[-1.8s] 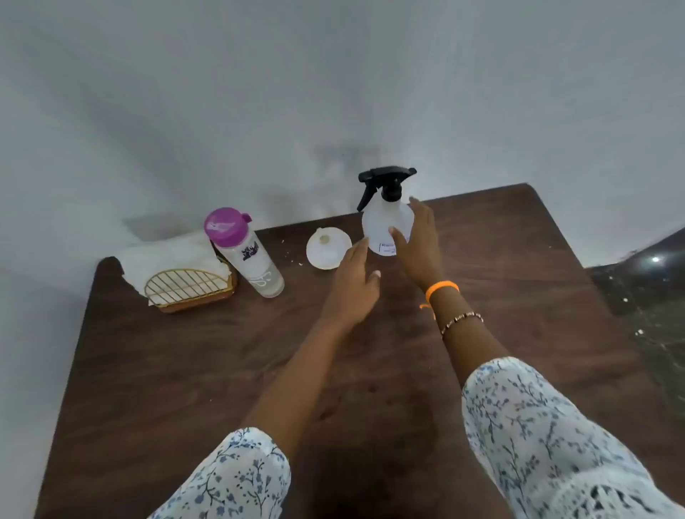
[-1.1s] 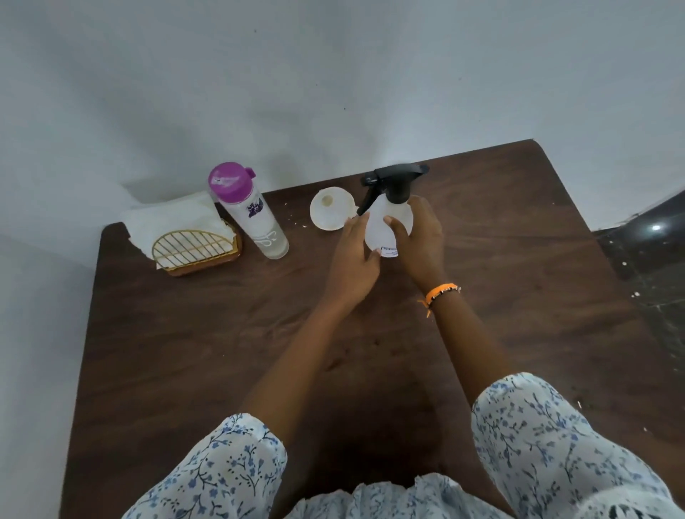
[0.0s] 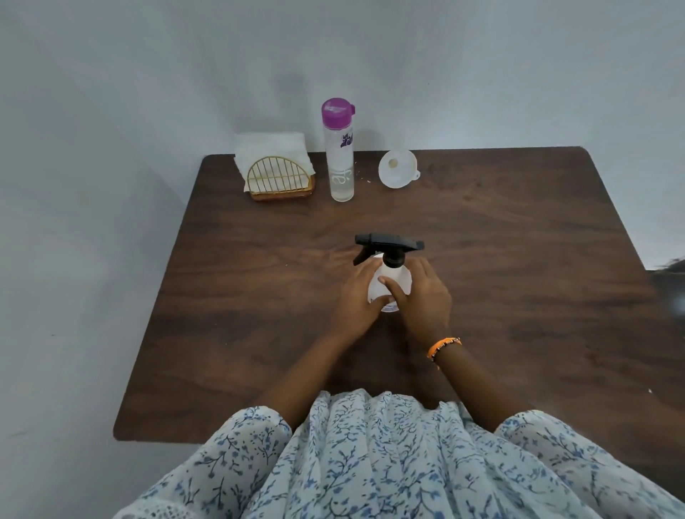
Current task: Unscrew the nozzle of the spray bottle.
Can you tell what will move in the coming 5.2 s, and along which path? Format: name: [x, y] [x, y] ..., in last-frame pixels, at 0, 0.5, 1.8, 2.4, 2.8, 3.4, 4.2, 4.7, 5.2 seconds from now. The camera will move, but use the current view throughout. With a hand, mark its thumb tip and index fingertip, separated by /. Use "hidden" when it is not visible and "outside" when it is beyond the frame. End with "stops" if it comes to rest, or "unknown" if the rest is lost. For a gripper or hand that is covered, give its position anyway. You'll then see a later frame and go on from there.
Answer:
black spray nozzle with tube: [389, 246] [389, 244] [395, 249] [398, 249] [399, 244] [411, 233] [474, 143] [506, 145] [448, 251]
right hand: [382, 274]/[398, 266] [379, 259]/[396, 252] [387, 275]/[395, 238] [424, 263]/[410, 235] [392, 265]/[401, 232] [395, 255]/[398, 231] [449, 167]/[448, 145] [481, 173]/[487, 144] [437, 275]/[440, 263]

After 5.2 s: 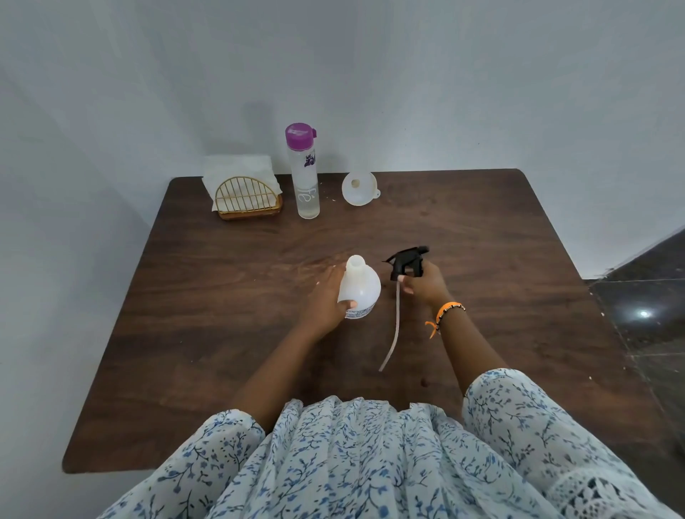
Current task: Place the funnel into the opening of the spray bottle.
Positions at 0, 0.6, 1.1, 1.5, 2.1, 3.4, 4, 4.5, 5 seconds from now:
white plastic funnel: [360, 188] [360, 188] [360, 188] [360, 188] [359, 187] [375, 232] [357, 243] stops
left hand: [353, 301]/[344, 262] [353, 302]/[344, 264] [350, 300]/[344, 263] [336, 252]/[343, 222] [345, 211]/[346, 196] [359, 269]/[356, 255] [355, 269]/[353, 254] [358, 270]/[353, 260] [346, 263]/[341, 244]
right hand: [400, 282]/[401, 271] [403, 292]/[414, 291] [409, 285]/[423, 280] [389, 230]/[382, 224] [371, 198]/[366, 190] [404, 240]/[375, 229] [381, 238]/[362, 231] [375, 239]/[361, 235] [390, 204]/[377, 200]

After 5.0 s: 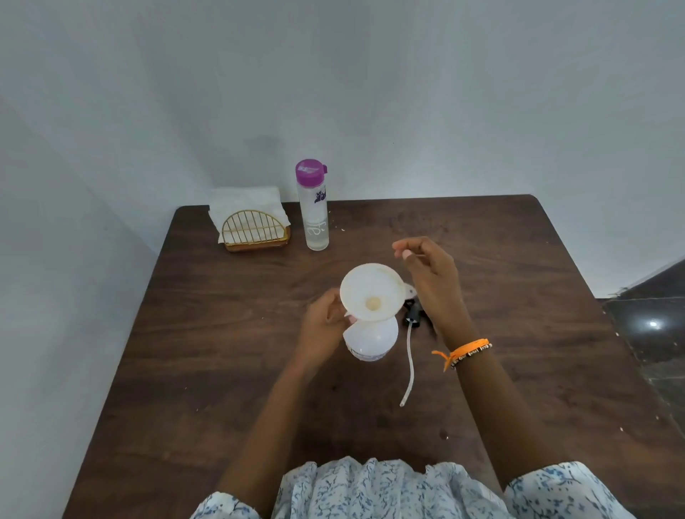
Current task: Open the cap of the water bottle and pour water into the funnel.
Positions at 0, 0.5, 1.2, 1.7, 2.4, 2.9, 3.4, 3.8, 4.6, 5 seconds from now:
clear water bottle: [315, 214] [315, 214] [326, 199] [348, 115] [382, 98] [387, 104] [391, 102] [388, 106] [382, 103] [383, 106]
purple bottle cap: [310, 172] [310, 172] [328, 155] outside outside outside outside outside outside outside
left hand: [360, 310]/[354, 289] [321, 260]/[321, 244] [316, 243]/[313, 227] [381, 178]/[339, 129] [421, 164]/[351, 113] [433, 181]/[384, 121] [428, 175]/[375, 112] [423, 177]/[372, 115] [417, 174]/[364, 115] [416, 181]/[365, 123]
right hand: [408, 252]/[394, 248] [339, 217]/[340, 199] [320, 200]/[327, 176] [342, 95]/[352, 70] outside outside outside outside outside outside

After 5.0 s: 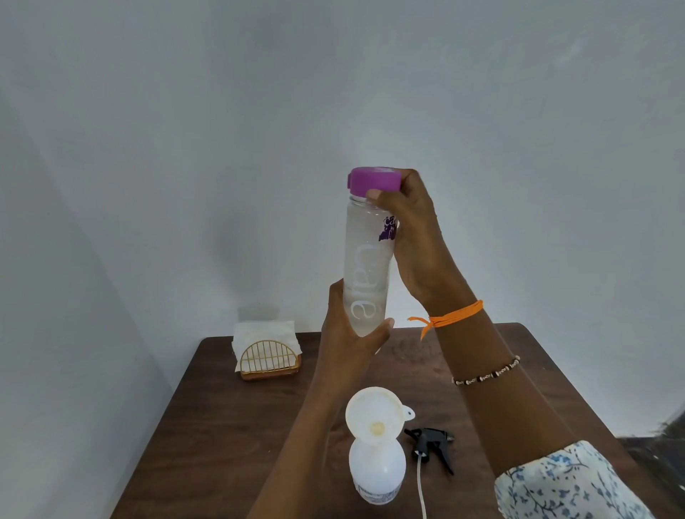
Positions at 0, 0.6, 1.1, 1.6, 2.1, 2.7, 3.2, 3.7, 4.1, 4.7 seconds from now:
clear water bottle: [369, 269] [362, 268] [373, 267] [368, 263] [369, 265] [366, 295] [369, 301] [372, 305] [373, 305] [406, 309]
purple bottle cap: [375, 182] [362, 181] [384, 173] [371, 164] [426, 237] [432, 395] [445, 482] [442, 492] stops
left hand: [396, 315]/[358, 279] [393, 312]/[353, 276] [403, 312]/[363, 274] [403, 309]/[357, 271] [401, 316]/[362, 280] [391, 349]/[360, 313] [388, 358]/[359, 325] [390, 362]/[364, 327] [391, 362]/[363, 326] [420, 372]/[393, 332]
right hand: [366, 196]/[371, 177] [360, 178]/[373, 163] [366, 166]/[379, 161] [389, 161]/[371, 151] [435, 224]/[427, 215] [436, 384]/[439, 388] [436, 477]/[451, 487] [436, 479]/[449, 484] [425, 351]/[413, 344] [392, 303]/[411, 281]

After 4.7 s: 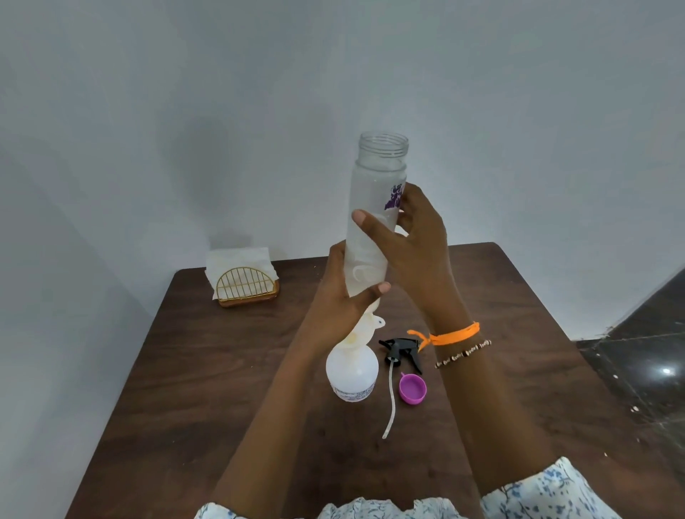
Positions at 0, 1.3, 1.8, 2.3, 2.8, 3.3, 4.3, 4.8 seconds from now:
clear water bottle: [374, 217] [404, 349] [424, 343] [426, 334] [425, 326] [426, 322] stops
left hand: [387, 281]/[362, 244] [371, 341]/[331, 300] [372, 344]/[332, 302] stops
right hand: [357, 208]/[379, 186] [377, 345]/[392, 308] [391, 351]/[401, 308] [395, 346]/[401, 302] [397, 339]/[397, 298] [399, 336]/[395, 298] [397, 334]/[391, 294] [394, 333]/[389, 294]

